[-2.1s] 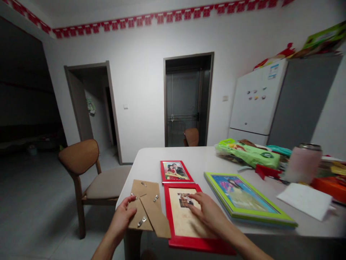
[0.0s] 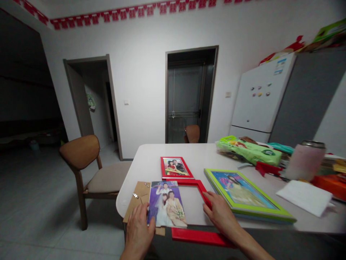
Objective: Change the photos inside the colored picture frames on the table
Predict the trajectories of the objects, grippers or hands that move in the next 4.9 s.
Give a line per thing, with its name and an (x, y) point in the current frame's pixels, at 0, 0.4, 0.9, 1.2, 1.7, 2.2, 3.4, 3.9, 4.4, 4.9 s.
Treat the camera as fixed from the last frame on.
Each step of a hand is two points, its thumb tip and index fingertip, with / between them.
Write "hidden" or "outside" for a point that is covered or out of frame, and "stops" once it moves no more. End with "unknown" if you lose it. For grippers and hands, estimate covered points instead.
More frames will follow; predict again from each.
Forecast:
brown backing board with stand: (139, 204) (139, 204) (139, 204) (139, 204) (139, 204) (149, 205) (196, 206) (197, 207) (201, 205) (195, 206)
purple wedding photo with cream back: (167, 204) (167, 202) (181, 195) (203, 206) (194, 205) (195, 206) hidden hidden hidden hidden
left hand: (150, 216)/(150, 205) (165, 230)/(168, 205) (175, 196)/(174, 188) (184, 224)/(178, 201) (189, 242)/(184, 213) (137, 228)/(137, 204) (191, 232)/(188, 218) (198, 247)/(187, 215) stops
right hand: (206, 203)/(200, 194) (177, 201)/(171, 196) (193, 191)/(186, 187) (210, 195)/(198, 189) (200, 192)/(199, 196) (162, 207)/(161, 198) (205, 215)/(198, 206) (202, 200)/(202, 206) (202, 231)/(193, 233) (184, 203)/(177, 201)

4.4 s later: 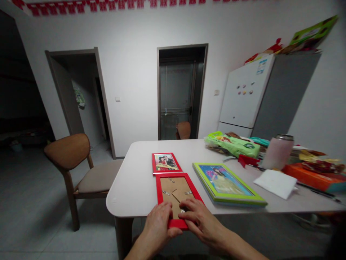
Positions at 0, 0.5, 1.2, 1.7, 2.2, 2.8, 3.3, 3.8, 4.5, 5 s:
red picture frame: (178, 198) (178, 200) (177, 203) (180, 203) (197, 175) (227, 178) stops
purple wedding photo with cream back: hidden hidden hidden hidden (198, 172) (226, 178) stops
red picture frame: (166, 163) (166, 163) (166, 163) (166, 163) (166, 163) (166, 163) (166, 162) (179, 190) (165, 189) (170, 195)
brown backing board with stand: hidden hidden hidden hidden hidden hidden hidden hidden (164, 184) (170, 194)
photo of couple in red dress and dark suit: (166, 162) (166, 162) (166, 162) (166, 162) (166, 162) (166, 162) (166, 161) (179, 188) hidden hidden
left hand: (182, 234)/(175, 207) (182, 235)/(174, 207) (178, 245)/(170, 209) (183, 230)/(186, 213) (197, 177)/(185, 165) (212, 191)/(208, 176) (167, 193)/(166, 181) (194, 226)/(191, 199) (160, 196)/(148, 182) (160, 216)/(153, 201)
right hand: (186, 220)/(179, 223) (172, 196)/(165, 195) (171, 179)/(171, 181) (189, 178)/(186, 179) (210, 178)/(208, 171) (240, 174)/(233, 170) (171, 179)/(165, 170) (197, 216)/(185, 209) (173, 197)/(169, 185) (182, 208)/(171, 196)

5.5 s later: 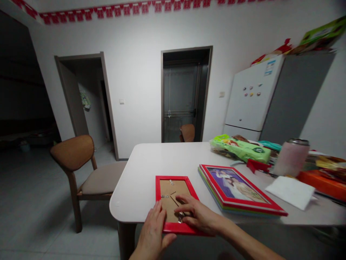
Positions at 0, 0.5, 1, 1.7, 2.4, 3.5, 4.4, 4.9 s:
brown backing board with stand: (176, 201) (174, 201) (177, 200) (177, 205) (173, 204) (155, 198) (149, 196) (134, 198)
photo of couple in red dress and dark suit: hidden hidden hidden hidden hidden (178, 194) (178, 199) (183, 200)
left hand: (172, 235)/(167, 213) (174, 236)/(168, 209) (175, 236)/(168, 207) (175, 237)/(168, 209) (173, 240)/(168, 209) (144, 198)/(141, 192) (138, 192)/(138, 187) (119, 196)/(119, 189)
right hand: (186, 221)/(175, 215) (177, 219)/(174, 220) (162, 193)/(161, 197) (189, 195)/(186, 199) (174, 191)/(172, 185) (186, 198)/(182, 193) (188, 205)/(189, 209) (193, 204)/(194, 204)

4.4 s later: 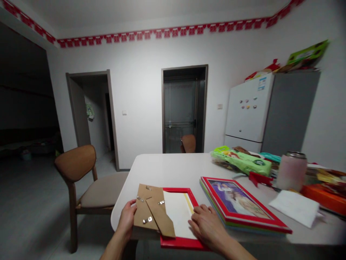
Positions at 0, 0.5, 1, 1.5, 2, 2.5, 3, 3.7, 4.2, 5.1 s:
brown backing board with stand: (152, 209) (137, 211) (134, 212) stops
photo of couple in red dress and dark suit: (181, 213) (186, 214) (184, 215) (170, 196) (156, 218) (160, 214) (195, 211) (186, 215) (184, 216) (181, 214)
left hand: (141, 205)/(140, 200) (122, 209)/(121, 201) (188, 247)/(179, 220) (181, 214)/(178, 195) (140, 215)/(135, 205) (149, 212)/(150, 206) (179, 221)/(180, 213) (177, 243)/(171, 219) outside/(176, 226) (182, 252)/(185, 229)
right hand: (190, 219)/(192, 224) (196, 218)/(197, 219) (199, 212)/(196, 211) (194, 205)/(195, 206) (200, 212)/(197, 206) (185, 215)/(180, 217) (185, 199)/(177, 196) (190, 203)/(186, 198) (189, 204)/(192, 204) (177, 215)/(173, 208)

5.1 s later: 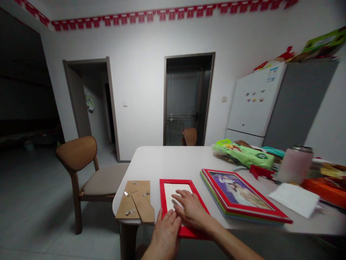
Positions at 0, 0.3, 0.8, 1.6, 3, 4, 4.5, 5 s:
brown backing board with stand: (136, 201) (136, 201) (139, 197) (143, 198) (178, 204) (177, 203) stops
left hand: (181, 237)/(185, 217) (147, 233)/(149, 207) (130, 218)/(133, 204) (144, 217)/(140, 197) (183, 243)/(176, 219) (179, 241)/(173, 218) (178, 241)/(172, 219) (177, 241)/(171, 221)
right hand: (177, 204)/(173, 198) (168, 200)/(166, 196) (143, 212)/(143, 200) (151, 219)/(150, 201) (191, 204)/(188, 202) (185, 235)/(179, 229) (182, 238)/(174, 217) (181, 228)/(175, 229)

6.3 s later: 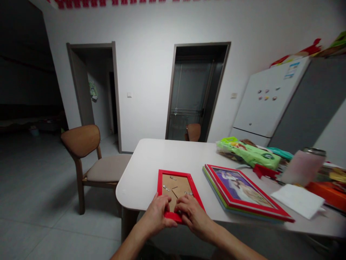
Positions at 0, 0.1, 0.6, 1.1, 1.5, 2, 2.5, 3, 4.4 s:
red picture frame: (243, 189) (243, 189) (243, 189) (243, 189) (243, 189) (243, 189) (243, 189) (243, 189) (176, 168)
red picture frame: (180, 196) (179, 196) (178, 194) (179, 197) (179, 199) (181, 202) (182, 202) (206, 175) (178, 157)
brown backing board with stand: (178, 193) (178, 193) (177, 192) (178, 196) (179, 197) (180, 202) (182, 200) hidden hidden
photo of couple in red dress and dark suit: hidden hidden hidden hidden hidden hidden hidden (209, 171) (178, 156)
stack of frames with lime green one on top: (234, 208) (234, 208) (234, 208) (234, 208) (234, 208) (234, 208) (234, 208) (234, 208) (176, 175)
left hand: (178, 230)/(173, 206) (178, 230)/(172, 209) (179, 223)/(171, 210) (179, 230)/(172, 215) (179, 232)/(172, 215) (181, 241)/(175, 219) (187, 225)/(196, 213) (201, 173)/(185, 159) (168, 159)/(165, 162)
right hand: (182, 214)/(176, 216) (181, 213)/(176, 216) (181, 214)/(175, 217) (170, 189)/(169, 194) (167, 189)/(165, 191) (176, 179)/(176, 180) (201, 182)/(198, 184) (221, 182)/(209, 177) (190, 159)/(187, 160)

